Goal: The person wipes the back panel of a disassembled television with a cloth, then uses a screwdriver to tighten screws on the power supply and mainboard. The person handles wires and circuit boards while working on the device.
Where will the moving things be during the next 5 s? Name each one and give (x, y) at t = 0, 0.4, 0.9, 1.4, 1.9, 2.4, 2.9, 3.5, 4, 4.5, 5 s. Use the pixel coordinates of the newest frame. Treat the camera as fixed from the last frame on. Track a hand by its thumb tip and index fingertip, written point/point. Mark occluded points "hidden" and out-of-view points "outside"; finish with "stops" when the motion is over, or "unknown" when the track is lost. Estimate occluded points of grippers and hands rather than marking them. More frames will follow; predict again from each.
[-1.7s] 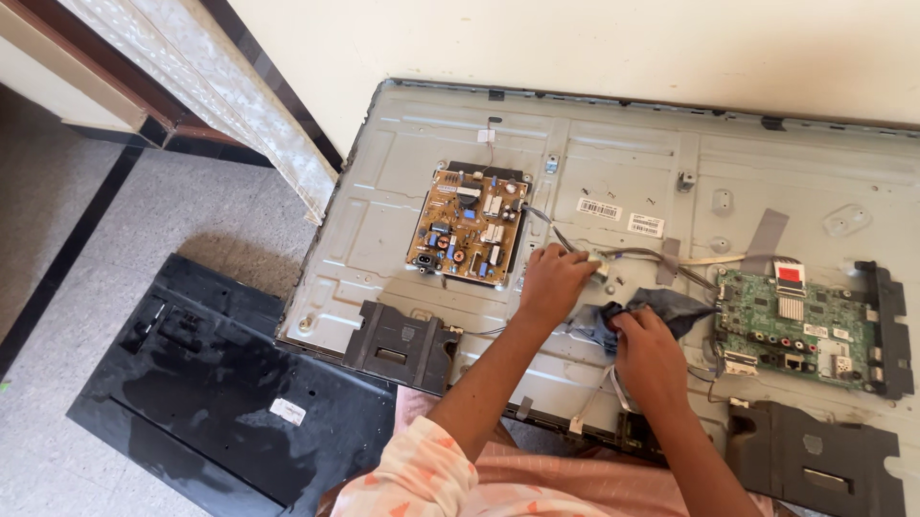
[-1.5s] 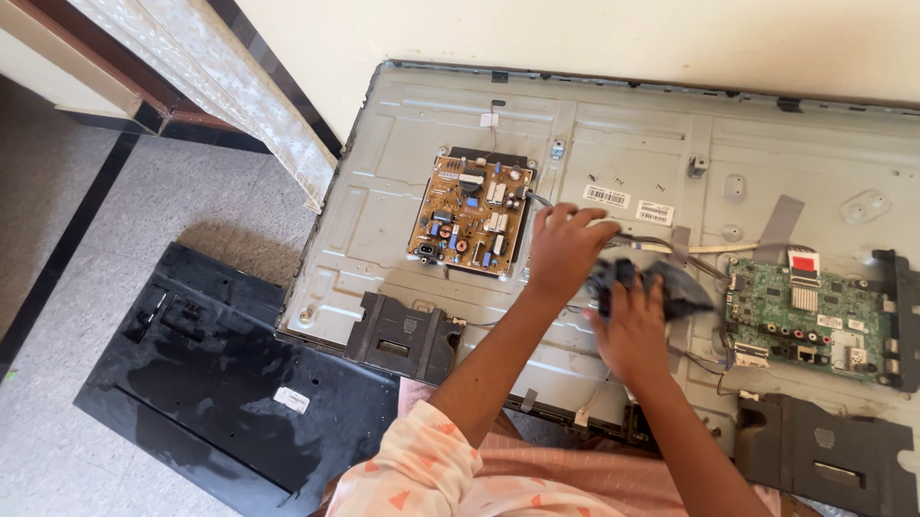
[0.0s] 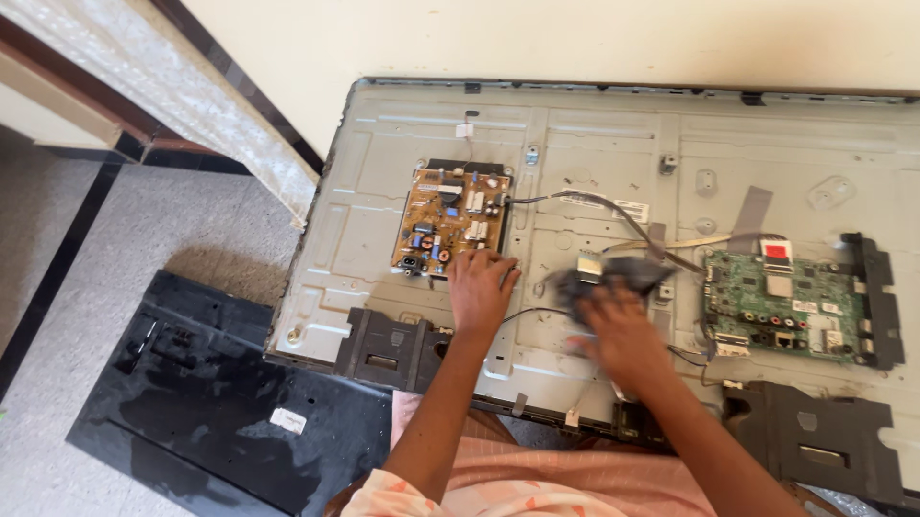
dark grey cloth: (611, 284) (586, 274) (591, 256) (584, 240) (586, 229) (606, 261) (719, 130) (587, 138) (585, 123) (632, 107) (584, 122)
left hand: (517, 274)/(513, 262) (525, 274)/(520, 261) (532, 262)/(527, 249) (540, 267)/(534, 252) (533, 252)/(527, 239) (582, 224)/(581, 197) (596, 201)/(582, 168) (603, 216)/(586, 172) (589, 214)/(575, 171) (579, 213)/(568, 168) (578, 213)/(565, 167)
right hand: (569, 336)/(584, 297) (529, 317)/(550, 275) (541, 306)/(550, 268) (557, 279)/(556, 253) (553, 266)/(549, 239) (603, 296)/(574, 286) (726, 147)/(735, 115) (577, 164)/(578, 142) (571, 159)/(571, 136) (619, 127)/(627, 120) (597, 150)/(582, 132)

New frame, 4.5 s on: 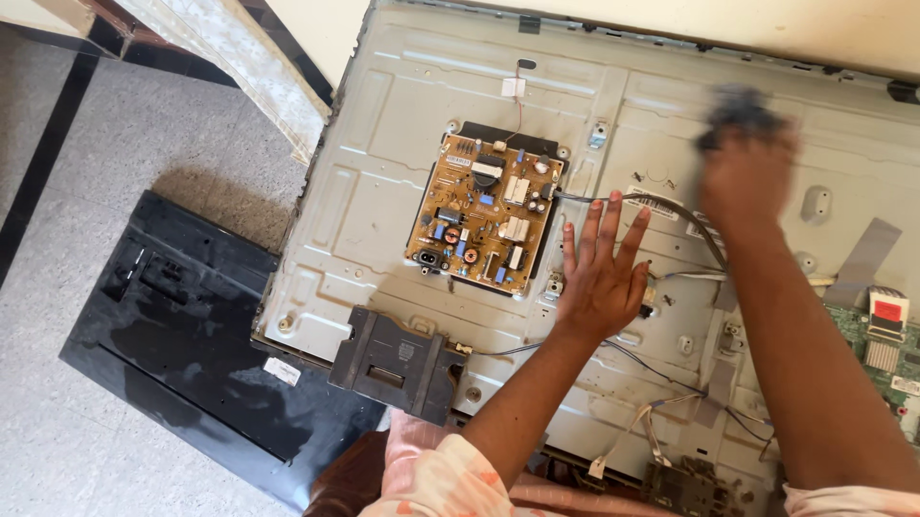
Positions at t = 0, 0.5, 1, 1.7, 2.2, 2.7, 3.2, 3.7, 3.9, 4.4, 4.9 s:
dark grey cloth: (739, 118) (671, 132) (552, 71) (544, 89) (337, 136) (328, 173) (401, 92) (408, 97) (385, 165) (325, 228) (329, 233)
left hand: (644, 265)/(645, 209) (642, 266)/(642, 208) (638, 264)/(625, 211) (627, 256)/(613, 203) (624, 254)/(607, 201) (625, 268)/(608, 207) (630, 269)/(616, 211) (618, 270)/(606, 212) stops
right hand: (714, 144)/(725, 133) (680, 173)/(665, 143) (554, 96)/(530, 72) (555, 96)/(539, 92) (374, 147)/(333, 148) (354, 186)/(303, 186) (381, 94)/(408, 79) (404, 129)/(401, 95) (388, 201)/(378, 167) (346, 257)/(306, 237) (356, 261)/(319, 239)

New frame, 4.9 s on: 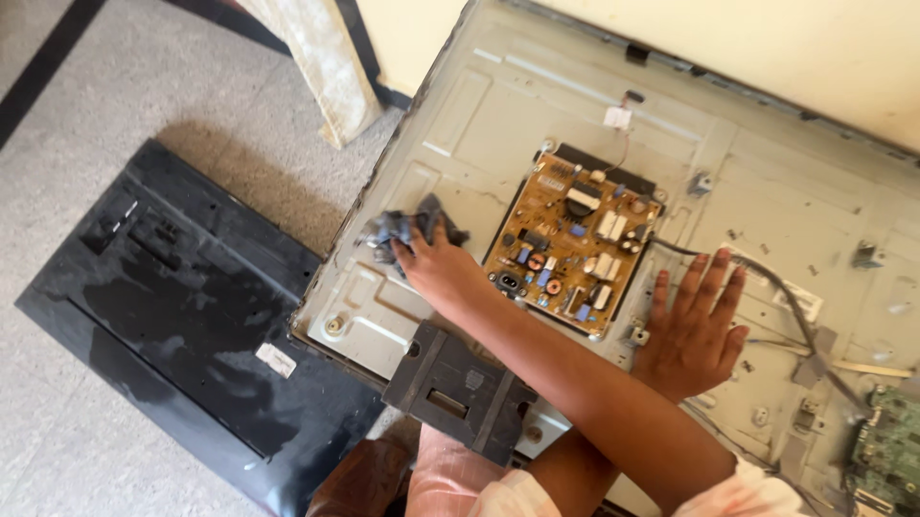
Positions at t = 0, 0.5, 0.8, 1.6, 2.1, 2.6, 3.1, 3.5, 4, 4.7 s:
dark grey cloth: (410, 231) (472, 314) (551, 194) (609, 101) (557, 153) (672, 166) (640, 179) (661, 187) (840, 202) (820, 265)
left hand: (744, 331)/(737, 269) (746, 336)/(743, 275) (744, 329)/(746, 271) (749, 347)/(740, 280) (746, 356)/(738, 288) (750, 335)/(748, 278) (737, 340)/(740, 290) (739, 342)/(735, 295) (742, 336)/(738, 303) (747, 330)/(742, 299)
right hand: (434, 267)/(397, 236) (513, 334)/(474, 340) (576, 230)/(537, 205) (606, 135)/(591, 119) (604, 170)/(564, 157) (706, 192)/(674, 177) (670, 209)/(632, 192) (681, 229)/(658, 209) (800, 225)/(793, 214) (904, 346)/(905, 320)

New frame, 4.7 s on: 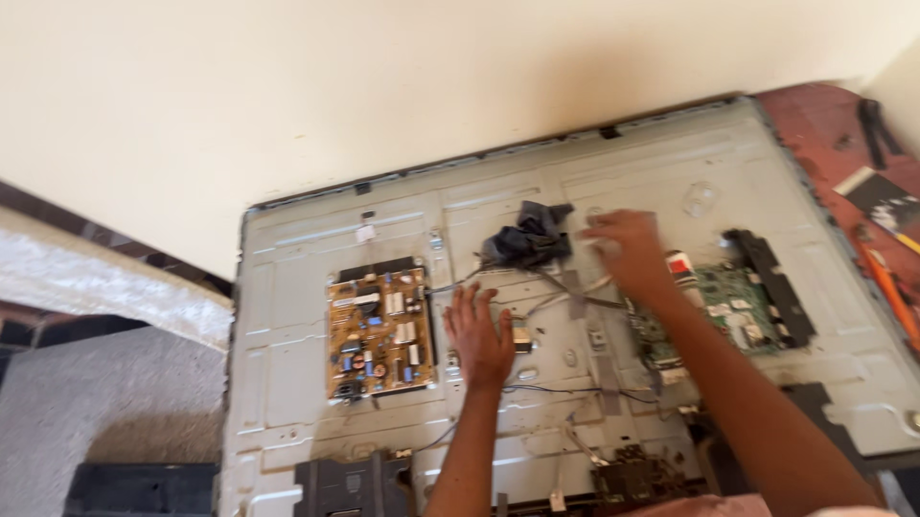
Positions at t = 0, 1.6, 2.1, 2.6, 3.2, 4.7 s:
yellow screwdriver: hidden hidden hidden hidden (413, 308) (401, 256)
left hand: (505, 309)/(493, 292) (518, 304)/(503, 285) (526, 303)/(509, 283) (521, 308)/(501, 286) (369, 285)/(378, 281) (389, 278)/(378, 256)

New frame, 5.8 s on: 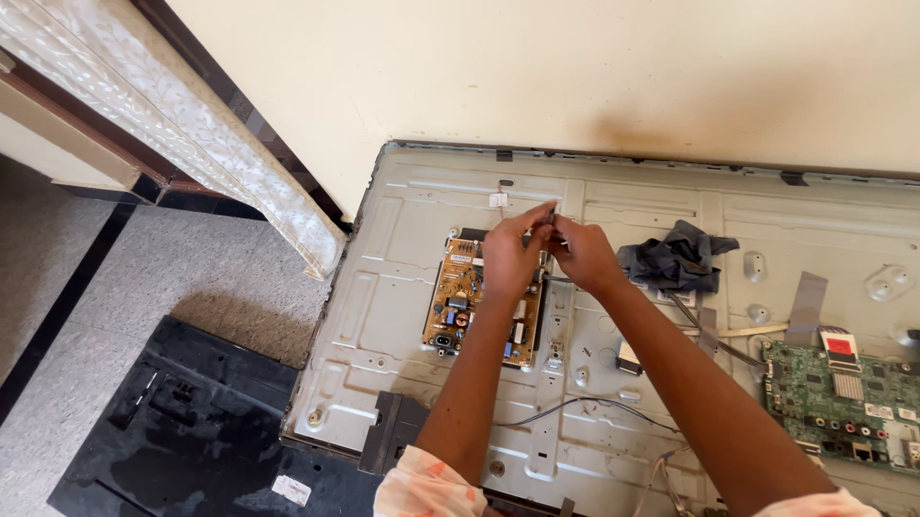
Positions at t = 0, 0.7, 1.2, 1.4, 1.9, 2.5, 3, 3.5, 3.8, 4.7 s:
yellow screwdriver: (551, 225) (549, 233) (549, 232) (553, 233) (551, 233) (549, 231) (549, 237) (552, 230) (544, 231) (492, 242)
left hand: (547, 226)/(548, 206) (551, 219)/(549, 208) (551, 216)/(549, 204) (556, 215)/(555, 199) (559, 218)/(550, 210) (553, 220)/(551, 204) (556, 220)/(550, 209) (554, 230)/(547, 216) (548, 228)/(539, 219) (464, 240)/(454, 242)
right hand: (547, 242)/(546, 229) (546, 236)/(551, 222) (548, 242)/(547, 226) (550, 236)/(551, 226) (549, 238)/(549, 224) (548, 238)/(552, 212) (550, 242)/(554, 224) (551, 245)/(549, 229) (548, 244)/(546, 231) (662, 261)/(657, 250)

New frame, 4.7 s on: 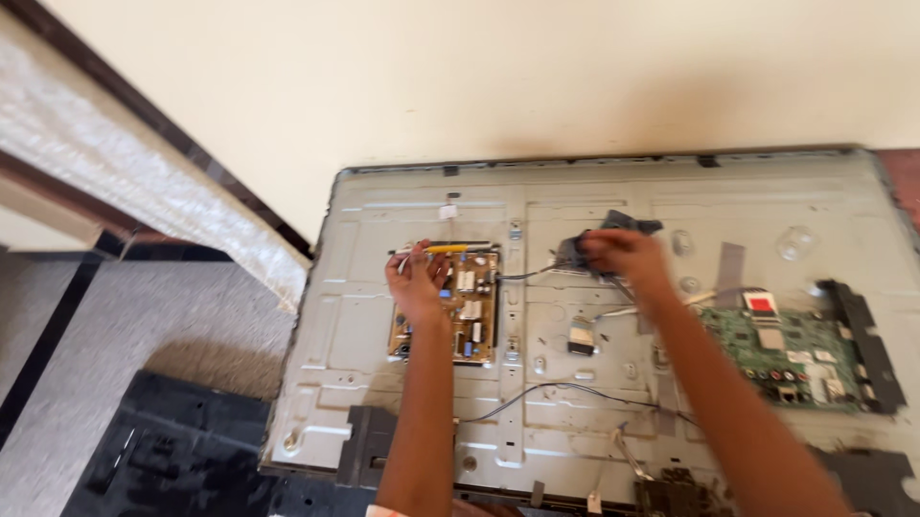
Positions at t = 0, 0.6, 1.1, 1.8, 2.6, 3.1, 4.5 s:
yellow screwdriver: (443, 248) (477, 277) (455, 283) (445, 208) (404, 230) (398, 231) (395, 237)
left hand: (417, 249)/(408, 253) (451, 272)/(439, 274) (437, 279)/(427, 281) (414, 227)/(403, 210) (415, 284)/(406, 269) (409, 282)/(400, 264) (388, 224)/(384, 213)
right hand: (599, 246)/(593, 237) outside outside (438, 223)/(434, 219) (403, 243)/(395, 236) (397, 243)/(391, 239) (393, 245)/(392, 236)

